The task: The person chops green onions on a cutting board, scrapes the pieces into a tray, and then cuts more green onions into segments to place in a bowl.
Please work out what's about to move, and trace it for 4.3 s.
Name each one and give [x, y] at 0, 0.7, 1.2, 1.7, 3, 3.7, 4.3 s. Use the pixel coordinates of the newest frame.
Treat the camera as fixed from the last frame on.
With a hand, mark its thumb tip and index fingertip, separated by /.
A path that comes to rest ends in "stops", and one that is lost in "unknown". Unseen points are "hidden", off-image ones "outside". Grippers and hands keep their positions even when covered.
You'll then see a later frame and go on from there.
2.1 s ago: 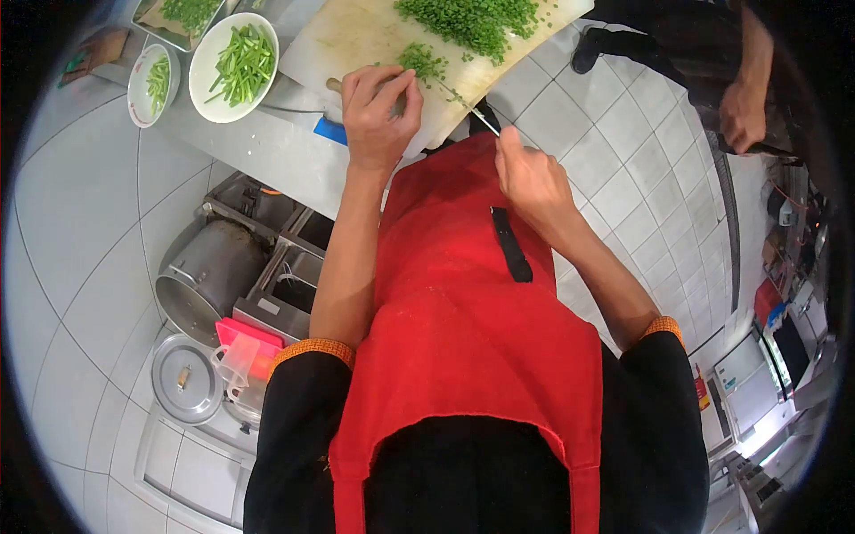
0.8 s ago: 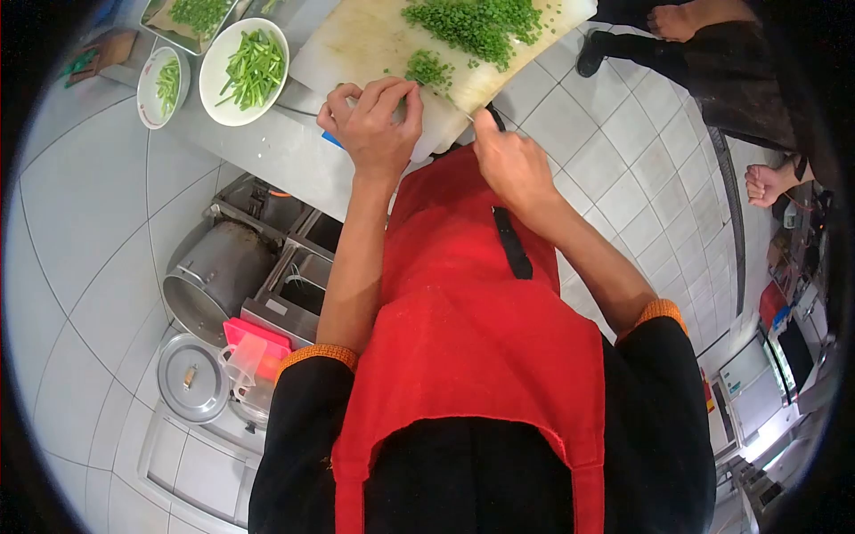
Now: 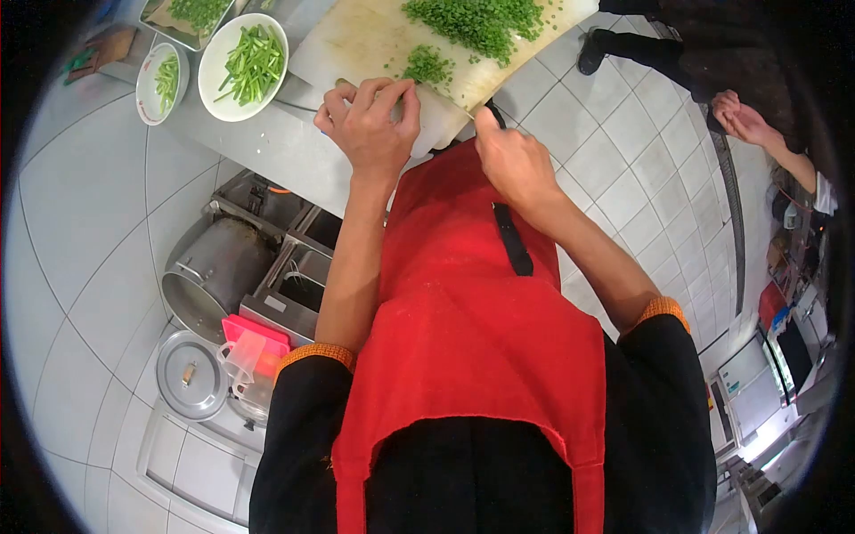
white-handled knife: [465, 111] [458, 105] [472, 124] [478, 129] [466, 128] [459, 131] [453, 129]
left hand: [407, 89]/[408, 86] [404, 89]/[404, 87] [403, 93]/[401, 89] [402, 95]/[401, 89] [396, 96]/[387, 97] [395, 100]/[386, 100] [395, 104]/[373, 96]
right hand: [483, 137]/[491, 133] [476, 135]/[482, 131] [489, 154]/[498, 149] [499, 167]/[508, 162] [488, 156]/[495, 154] [480, 159]/[489, 156] [468, 155]/[480, 151]

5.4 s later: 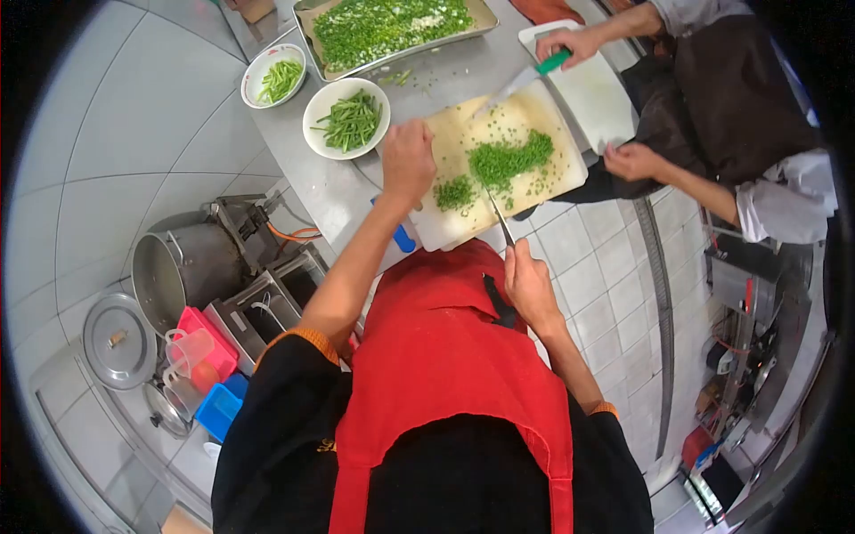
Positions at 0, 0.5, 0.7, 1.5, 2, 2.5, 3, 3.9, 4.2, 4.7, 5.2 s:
stained white cutting board: [484, 167] [484, 167] [497, 149] [492, 164] [461, 131] outside outside outside [458, 125] [487, 157] [490, 164]
white-handled knife: [505, 228] [524, 198] [530, 185] [541, 167] [531, 125] outside outside outside [548, 85] [528, 153] [537, 156]
pile of chopped green onions: [505, 160] [505, 160] [505, 160] [508, 170] [477, 128] outside hidden hidden hidden hidden hidden
left hand: [425, 137]/[426, 138] [426, 80]/[423, 72] [400, 168]/[387, 161] [411, 198]/[404, 186] [365, 208]/[353, 190] outside outside [220, 8]/[213, 2] [385, 179]/[366, 166] [425, 202]/[412, 193] [374, 203]/[361, 192]
right hand: [506, 252]/[515, 255] [532, 218]/[540, 221] [540, 198]/[549, 202] [555, 180]/[566, 184] [554, 142]/[569, 151] [399, 6]/outside [398, 10]/outside outside [554, 108]/[563, 112] [554, 160]/[551, 141] [361, 130]/[332, 122]

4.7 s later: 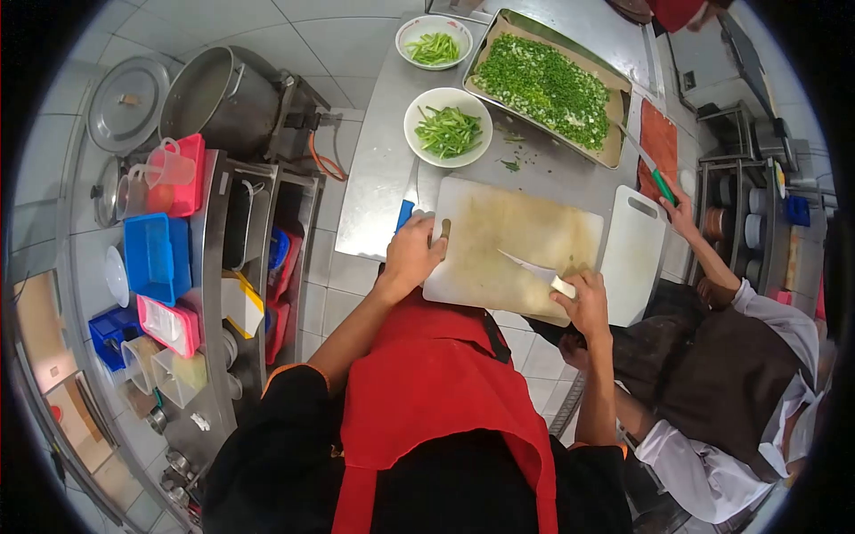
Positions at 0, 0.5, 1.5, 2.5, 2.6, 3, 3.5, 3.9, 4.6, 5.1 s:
handful of green onion segments: hidden hidden hidden [465, 92] [467, 87] [484, 180] [501, 221] [496, 221] [503, 222] [505, 226]
left hand: [441, 239]/[438, 224] [408, 206]/[406, 189] [398, 167]/[399, 161] [395, 162]/[398, 155] [396, 161]/[399, 153] [425, 185]/[429, 175] [489, 235]/[504, 205] [481, 230]/[494, 210] [471, 237]/[476, 227] [471, 239]/[479, 229]
right hand: [556, 296]/[567, 281] [451, 147]/[439, 120] [443, 150]/[428, 110] [451, 95]/[452, 95] [456, 92]/[454, 91] [476, 185]/[477, 187] [510, 241]/[511, 207] [507, 246]/[511, 227] [523, 243]/[522, 237] [528, 240]/[529, 236]

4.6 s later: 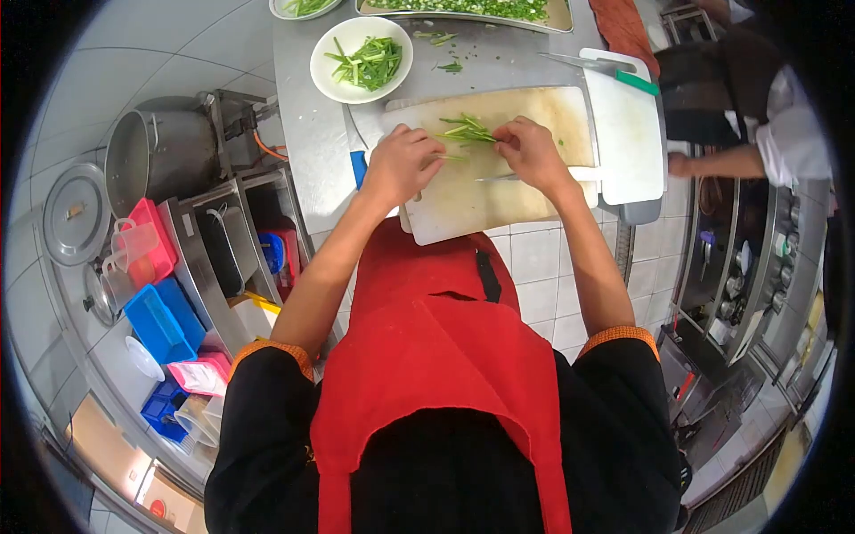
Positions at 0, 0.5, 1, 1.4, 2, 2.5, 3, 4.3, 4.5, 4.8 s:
left hand: [437, 160]/[438, 148] [438, 163]/[442, 148] [442, 145]/[441, 130] [430, 139]/[429, 133] [451, 144]/[455, 133] [437, 130]/[437, 123] [420, 145]/[425, 134] [453, 153]/[463, 124] [461, 144]/[466, 112] [457, 139]/[447, 125]
right hand: [499, 144]/[496, 138] [502, 139]/[503, 135] [507, 127]/[504, 120] [489, 142]/[489, 124] [513, 130]/[505, 120] [449, 133]/[454, 121] [465, 111]/[465, 105] [502, 155]/[504, 140] [497, 149]/[494, 142] [493, 147]/[490, 136]

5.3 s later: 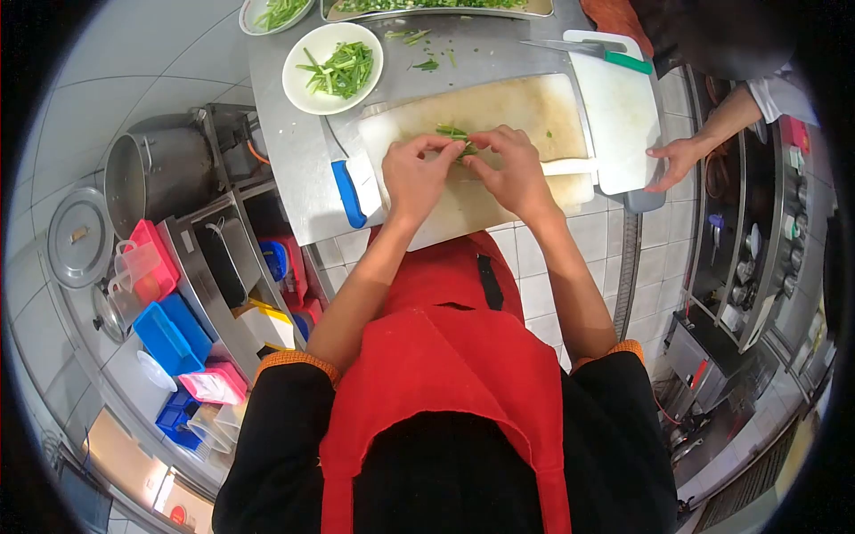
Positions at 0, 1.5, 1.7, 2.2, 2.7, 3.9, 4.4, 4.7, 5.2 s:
left hand: [461, 152]/[448, 142] [422, 141]/[425, 126] [428, 141]/[432, 128] [431, 138]/[428, 118] [438, 100]/[439, 93] [284, 76]/[282, 58] [306, 120]/[286, 99] [320, 116]/[297, 95] [300, 113]/[287, 96]
right hand: [471, 159]/[471, 141] [479, 133]/[477, 124] [468, 128]/[464, 125] [480, 120]/[480, 117] [505, 98]/[502, 94] [381, 84]/[373, 71] [342, 92]/[316, 59] [349, 88]/[330, 72] [326, 69]/[332, 57]

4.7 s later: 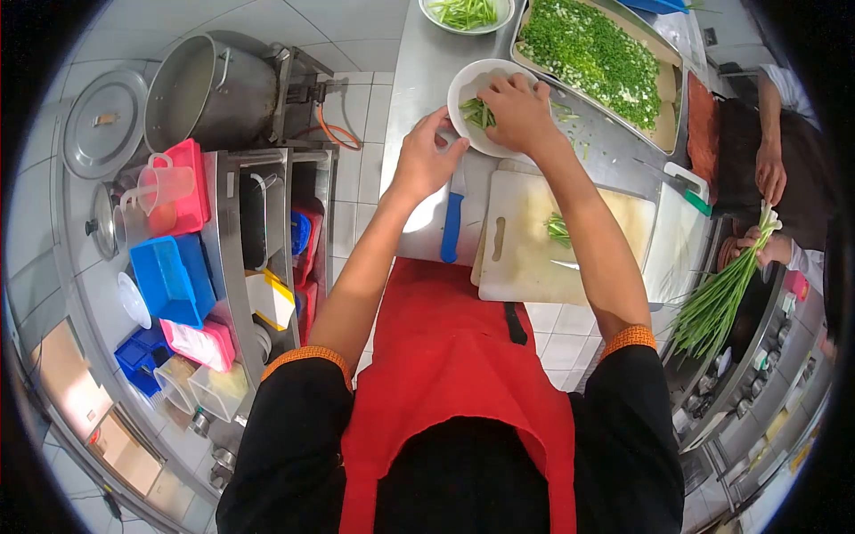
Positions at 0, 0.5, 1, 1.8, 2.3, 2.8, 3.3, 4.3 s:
handful of green onion segments: hidden [505, 96] [525, 67] [563, 208] [566, 218] [564, 219] [565, 216] hidden
left hand: [464, 143]/[447, 107] [453, 132]/[443, 105] [475, 94]/[470, 75] [531, 192]/[539, 177] [544, 224]/[560, 204] [539, 216]/[547, 206] [545, 203]/[550, 193] [535, 221]/[539, 215]
right hand: [495, 128]/[483, 102] [496, 106]/[501, 94] [511, 75]/[513, 85] [572, 216]/[567, 206] [584, 220]/[576, 199] [579, 238]/[571, 211] [584, 220]/[576, 210] [560, 219]/[554, 210]

